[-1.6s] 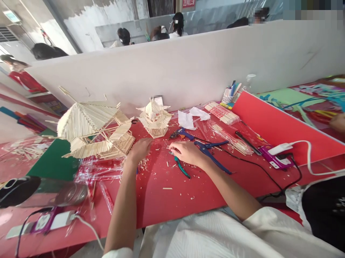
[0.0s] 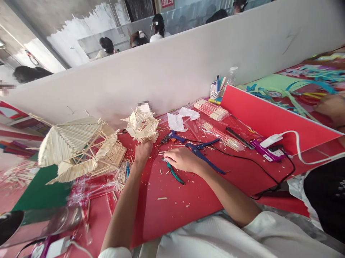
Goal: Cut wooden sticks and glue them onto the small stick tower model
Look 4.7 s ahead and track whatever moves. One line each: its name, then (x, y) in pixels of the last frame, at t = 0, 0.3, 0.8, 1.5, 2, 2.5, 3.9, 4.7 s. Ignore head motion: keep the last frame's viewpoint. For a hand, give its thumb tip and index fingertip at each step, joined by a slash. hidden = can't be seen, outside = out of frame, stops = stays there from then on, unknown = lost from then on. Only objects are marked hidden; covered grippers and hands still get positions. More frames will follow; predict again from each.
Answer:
left hand: (151, 143)/(151, 144) (152, 143)/(152, 144) (150, 145)/(152, 144) (148, 145)/(150, 144) (150, 144)/(151, 143) (143, 151)/(142, 153) (143, 158)/(141, 160) (143, 158)/(141, 160)
right hand: (166, 158)/(169, 162) (167, 158)/(169, 162) (169, 157)/(170, 162) (169, 156)/(169, 159) (170, 156)/(170, 159) (172, 142)/(171, 143) (163, 131)/(163, 128) (162, 131)/(162, 130)

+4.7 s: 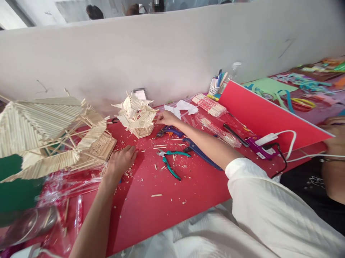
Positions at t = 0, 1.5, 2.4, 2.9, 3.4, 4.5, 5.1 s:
small wooden stick tower model: (137, 117) (137, 117) (130, 119) (129, 119) (130, 119) hidden (128, 118)
left hand: (136, 151)/(133, 154) (140, 143)/(139, 137) (133, 140)/(132, 136) stops
right hand: (158, 123)/(158, 123) (160, 111)/(162, 112) (155, 118)/(156, 120) (148, 119)/(143, 115) (158, 98)/(156, 100) (151, 109)/(150, 111) (147, 121)/(142, 117)

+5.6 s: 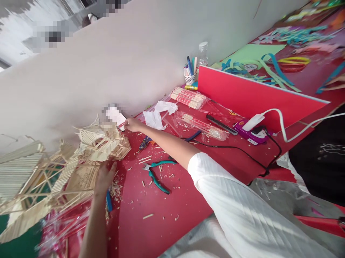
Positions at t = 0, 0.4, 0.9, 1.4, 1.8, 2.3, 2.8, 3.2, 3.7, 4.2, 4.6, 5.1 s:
small wooden stick tower model: (105, 143) (105, 142) (105, 143) (105, 143) (105, 144) (108, 144) (114, 141) stops
right hand: (124, 128)/(125, 128) (127, 121)/(126, 121) (138, 128)/(138, 129) (139, 122)/(136, 123) (131, 140)/(129, 139) (138, 141)/(138, 141) (139, 167)/(142, 165) (123, 170)/(117, 171) (118, 170)/(117, 166) (123, 172)/(116, 168) (122, 177)/(113, 169) (122, 174)/(137, 172)

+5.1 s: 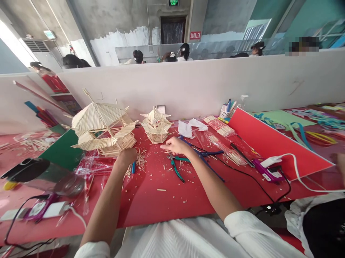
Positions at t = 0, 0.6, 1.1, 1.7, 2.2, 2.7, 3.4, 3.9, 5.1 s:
right hand: (160, 147)/(169, 152) (171, 143)/(166, 144) (165, 135)/(165, 131) (168, 133)/(166, 132) (166, 133)/(165, 132) (172, 128)/(170, 126) (171, 122)/(170, 120) (169, 119)/(166, 116) (176, 175)/(178, 155)

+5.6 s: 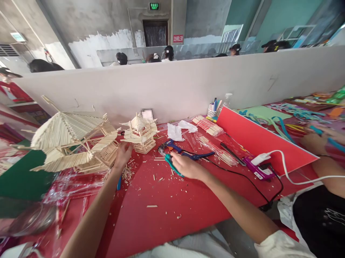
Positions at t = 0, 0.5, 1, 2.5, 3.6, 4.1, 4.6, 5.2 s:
teal-handled cutting pliers: (170, 161) (181, 134) (156, 155) (164, 134) (165, 130) (165, 133) (166, 138) (166, 136)
right hand: (171, 159)/(167, 161) (186, 136)/(185, 140) (160, 146)/(158, 152) (160, 128)/(163, 135) (159, 124)/(165, 132) (158, 125)/(161, 133) (159, 127)/(161, 136) (162, 129)/(162, 135)

